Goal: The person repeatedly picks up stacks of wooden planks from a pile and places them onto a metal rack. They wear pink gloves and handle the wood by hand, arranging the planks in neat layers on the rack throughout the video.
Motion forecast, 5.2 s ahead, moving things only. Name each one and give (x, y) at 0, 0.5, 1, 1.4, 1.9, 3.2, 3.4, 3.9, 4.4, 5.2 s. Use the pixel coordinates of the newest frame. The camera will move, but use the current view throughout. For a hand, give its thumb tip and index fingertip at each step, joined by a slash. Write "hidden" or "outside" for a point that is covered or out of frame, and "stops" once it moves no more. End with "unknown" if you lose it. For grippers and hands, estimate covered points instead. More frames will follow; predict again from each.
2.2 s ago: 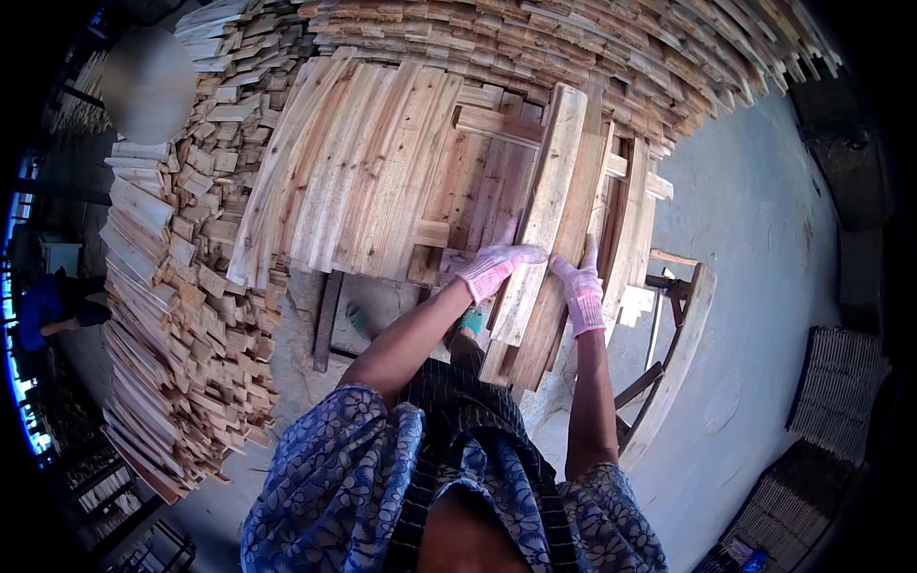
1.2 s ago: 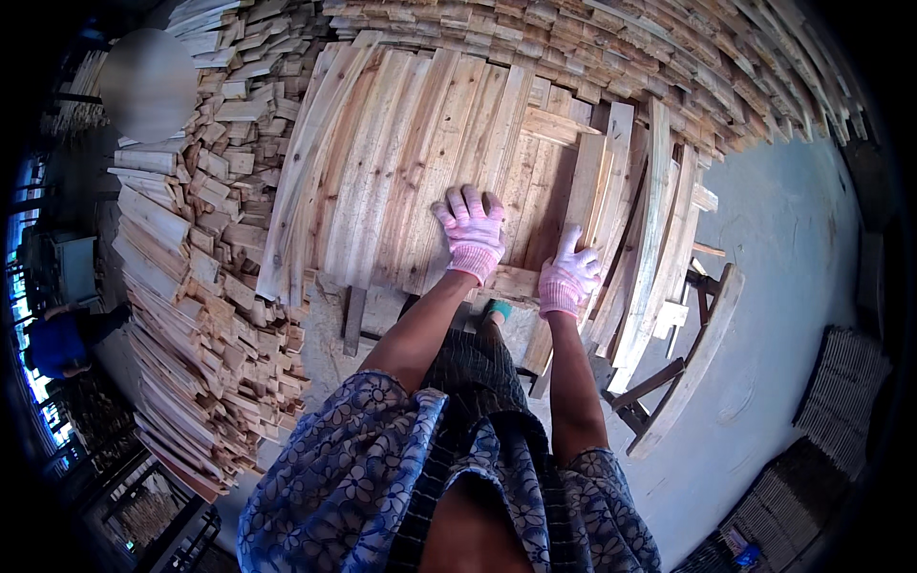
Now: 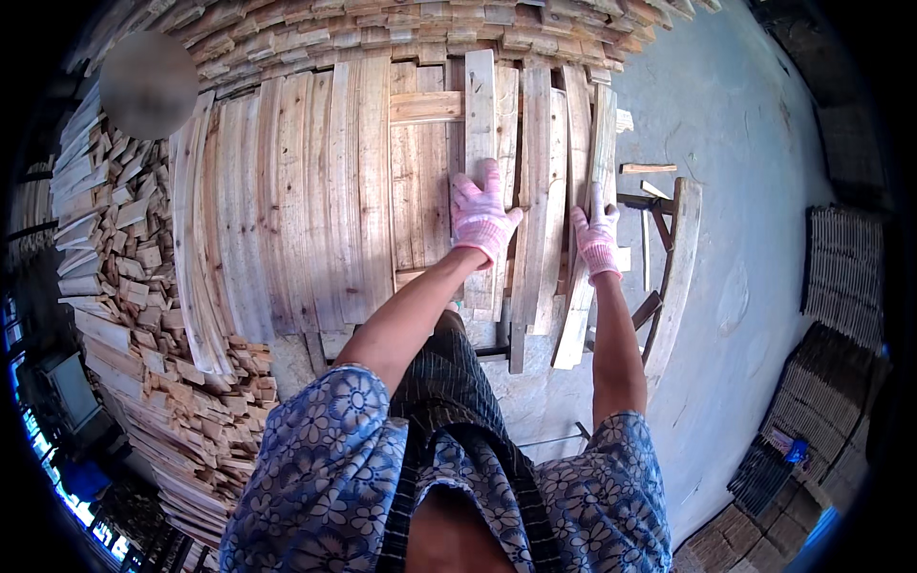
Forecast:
whitish wooden plank: (481, 183) (425, 180) (397, 179) (400, 194) (400, 194) (400, 194) (400, 194) (400, 194) hidden hidden
pinkish pale wooden plank: (534, 201) (537, 190) (440, 181) (430, 192) (430, 192) (430, 192) (430, 192) (430, 192) hidden hidden
greenish-grey wooden plank: (595, 222) (591, 191) (591, 191) (588, 206) (604, 210) (287, 163) (241, 92) (270, 96) (258, 108) (258, 108)
pale grey wooden plank: (189, 244) (189, 244) (189, 244) (195, 249) (213, 269) (309, 315) (311, 312) (297, 324) (259, 315) (300, 252)
brown knotty wooden plank: hidden hidden hidden (205, 245) (225, 290) (299, 337) (295, 331) (284, 346) (250, 350) (148, 352)
left hand: (516, 208)/(485, 160) (449, 213)/(427, 175) (420, 201)/(401, 176) (207, 258)/(168, 241) (226, 251)/(193, 240) (309, 318)/(312, 308) (314, 309)/(311, 304) (303, 319)/(305, 318) (265, 322)/(271, 304) (117, 292)/(150, 285)
right hand: (575, 209)/(596, 184) (517, 198)/(542, 165) (435, 170)/(444, 145) (563, 170)/(594, 141) (586, 196)/(610, 169) (345, 169)/(312, 137) (284, 96)/(254, 74) (302, 98)/(270, 81) (295, 337)/(275, 299) (353, 264)/(317, 248)

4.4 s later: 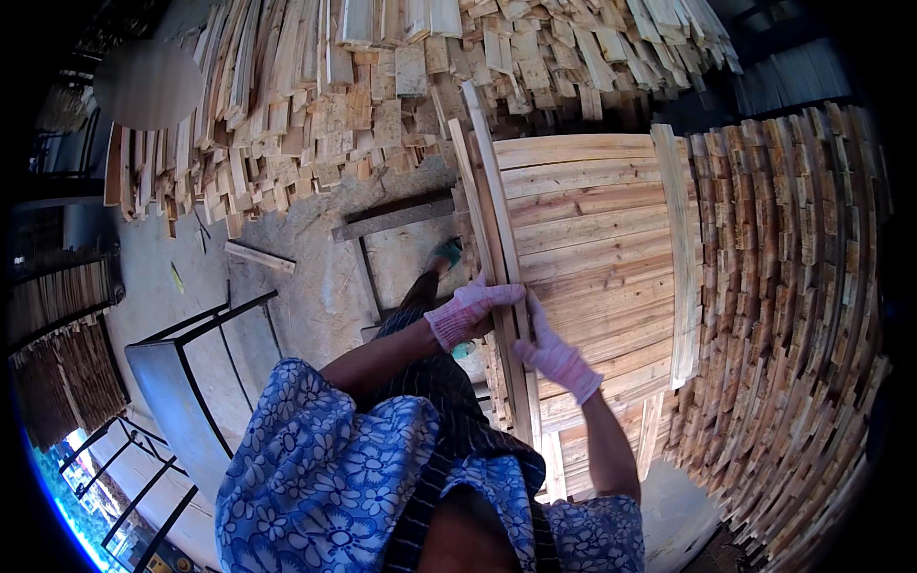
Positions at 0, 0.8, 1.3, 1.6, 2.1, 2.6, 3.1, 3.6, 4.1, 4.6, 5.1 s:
pale grey wooden plank: (509, 265) (550, 286) (543, 288) (552, 267) (556, 273) hidden hidden hidden hidden hidden (550, 283)
brown knotty wooden plank: (490, 279) (480, 118) (526, 156) (626, 196) (598, 215) stops
large bundle of wooden planks: hidden hidden hidden hidden (128, 141) (131, 141) (137, 131) (144, 141) (170, 118) (210, 158) (310, 140)
reddish wooden plank: hidden hidden hidden hidden hidden hidden hidden hidden (173, 106) (208, 164) (291, 130)
left hand: (517, 290)/(516, 272) (573, 77)/(548, 108) (613, 150)/(595, 117) (615, 231)/(635, 195) (303, 211)/(291, 186) (114, 144)/(110, 142) (129, 129)/(138, 141) (128, 135)/(144, 148) (172, 118)/(164, 141) (182, 191)/(203, 191) (267, 157)/(285, 138)
right hand: (513, 335)/(530, 288) (550, 344)/(570, 319) (546, 329)/(554, 308) (547, 322)/(560, 298) (475, 310)/(475, 285) (199, 174)/(198, 159) (150, 124)/(177, 99) (142, 134)/(179, 103) (196, 85)/(210, 94) (251, 143)/(267, 128) (324, 198)/(379, 140)

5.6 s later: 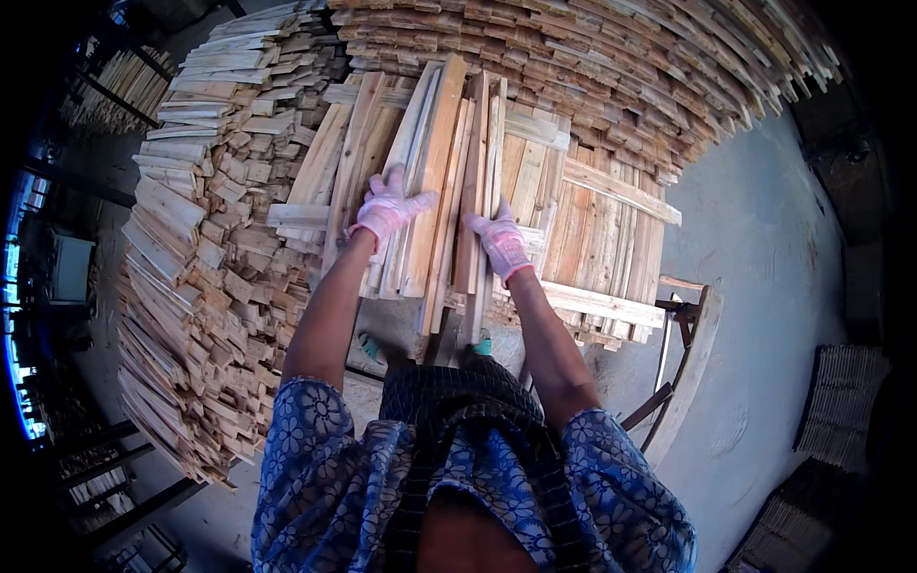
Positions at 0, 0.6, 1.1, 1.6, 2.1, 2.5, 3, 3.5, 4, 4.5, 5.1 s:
large bundle of wooden planks: (441, 193) (421, 186) (419, 189) (419, 189) (419, 189) (416, 191) (441, 198) (444, 182) (459, 184) (459, 191) (474, 187)
reddish wooden plank: (436, 172) (427, 187) (436, 183) (436, 183) (436, 183) (436, 185) (450, 189) (452, 175) (480, 183) (507, 192) (507, 192)
broad white wooden plank: hidden hidden hidden hidden hidden hidden hidden hidden (471, 150) (445, 164) (452, 164)
left hand: (434, 201)/(387, 164) (417, 220)/(372, 174) (565, 279)/(558, 239) (566, 274)/(573, 250) (570, 250)/(577, 220) (422, 211)/(384, 175) (442, 237)/(407, 191) (445, 227)/(419, 184) (452, 232)/(416, 197) (442, 228)/(412, 208) (432, 235)/(412, 196)
right hand: (465, 217)/(483, 198) (612, 300)/(627, 276) (613, 288)/(641, 268) (594, 267)/(618, 245) (595, 269)/(617, 249) (564, 256)/(587, 234) (442, 256)/(480, 236) (586, 293)/(621, 270) (593, 278)/(635, 260) (607, 277)/(636, 254) (620, 271)/(634, 254)

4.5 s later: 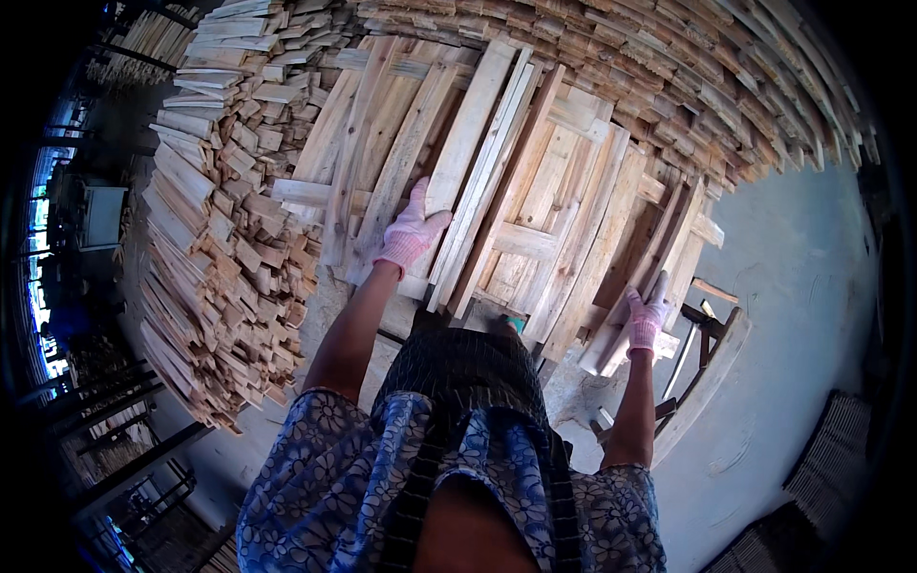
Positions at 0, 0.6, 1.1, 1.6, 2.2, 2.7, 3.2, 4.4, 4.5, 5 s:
large bundle of wooden planks: (477, 172) (483, 181) (483, 181) (479, 175) (474, 207) (404, 150) (603, 242) hidden hidden hidden
broad white wooden plank: (461, 143) (456, 155) (667, 272) (638, 265) (637, 279) stops
left hand: (451, 215)/(424, 185) (426, 234)/(411, 185) (630, 324)/(628, 283) (475, 224)/(441, 182) (473, 244)/(455, 190) (390, 235)/(381, 195) (560, 310)/(555, 247) (547, 319)/(547, 288) (519, 327)/(513, 296) (307, 323)/(286, 309)
right hand: (628, 290)/(665, 271) (644, 285)/(664, 269) (674, 261)/(690, 256) (619, 258)/(649, 244) (476, 190)/(517, 163) (662, 287)/(690, 270) (659, 272)/(683, 255) (683, 291)/(696, 279) (677, 281)/(687, 269) (596, 201)/(603, 171)

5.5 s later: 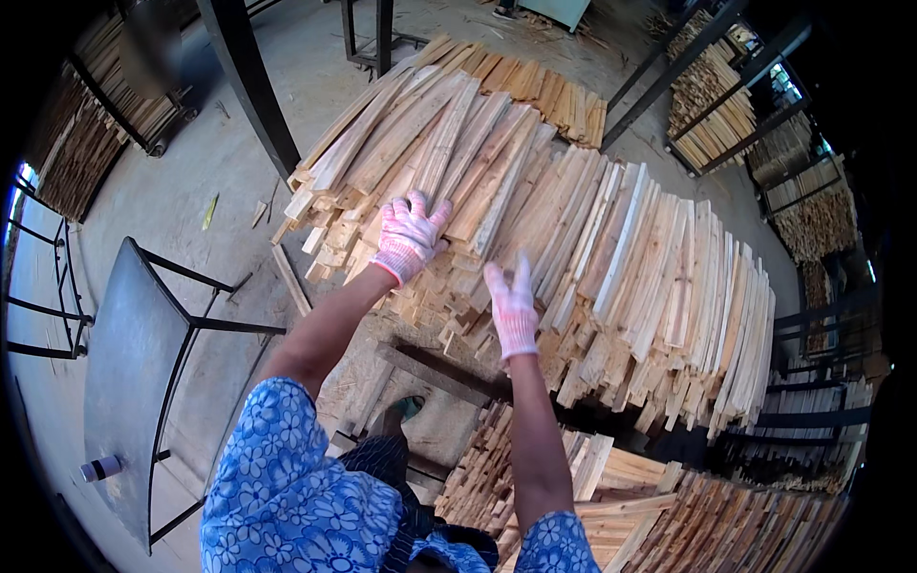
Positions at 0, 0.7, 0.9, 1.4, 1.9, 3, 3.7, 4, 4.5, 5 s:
small bundle of wooden planks: (473, 179) (441, 307) (468, 313) (615, 539) (579, 555) (610, 515) (625, 453) (627, 463) (640, 460) (639, 461)
left hand: (441, 246)/(443, 201) (380, 377)/(410, 355) (443, 363)/(436, 331) (572, 544)/(590, 510) (571, 517)/(594, 495) (590, 520)/(605, 487) (619, 462)/(617, 446) (604, 469)/(638, 447) (622, 463)/(653, 444) (546, 567)/(581, 559)
right hand: (490, 270)/(518, 256) (438, 400)/(455, 359) (446, 338)/(488, 327) (587, 542)/(594, 549) (558, 565)/outside outside (585, 528)/(605, 540) (604, 499)/(624, 511) (610, 542)/(634, 547) outside

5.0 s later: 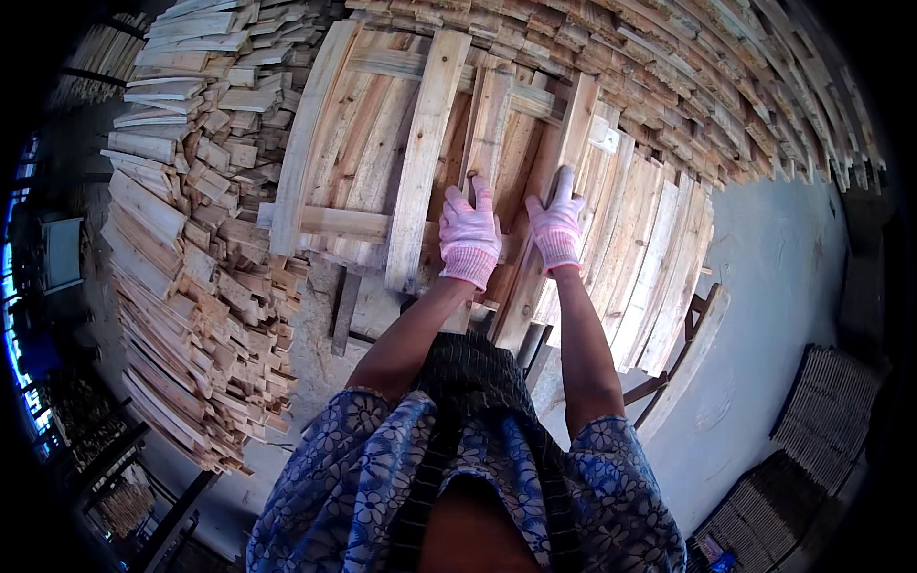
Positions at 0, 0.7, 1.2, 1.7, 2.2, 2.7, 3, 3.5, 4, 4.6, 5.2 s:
reddish wooden plank: (549, 212) (621, 180) (621, 177) (627, 169) (627, 169) (627, 169) (627, 169) hidden hidden hidden hidden
yellowish wooden plank: (480, 179) (465, 197) (522, 390) (546, 371) (566, 366) (595, 316) (587, 309) hidden hidden hidden hidden
loose bundle of wooden planks: hidden hidden hidden hidden hidden hidden hidden (163, 409) (174, 422) (174, 431) (204, 432)
left hand: (492, 219)/(474, 172) (487, 212)/(441, 165) (524, 392)/(527, 395) (547, 371)/(547, 365) (578, 366)/(583, 365) (553, 331)/(541, 319) (530, 309)/(525, 300) (358, 371)/(356, 365) (188, 436)/(191, 450) (201, 433)/(192, 439) (238, 458)/(245, 462)
right hand: (533, 205)/(570, 172) (637, 198)/(607, 169) (640, 194)/(612, 168) (683, 280)/(688, 278) (637, 319)/(650, 280) (607, 338)/(605, 317) (601, 329)/(598, 310) (604, 314)/(604, 286) (217, 406)/(240, 405) (200, 412)/(210, 408) (209, 390)/(230, 407)

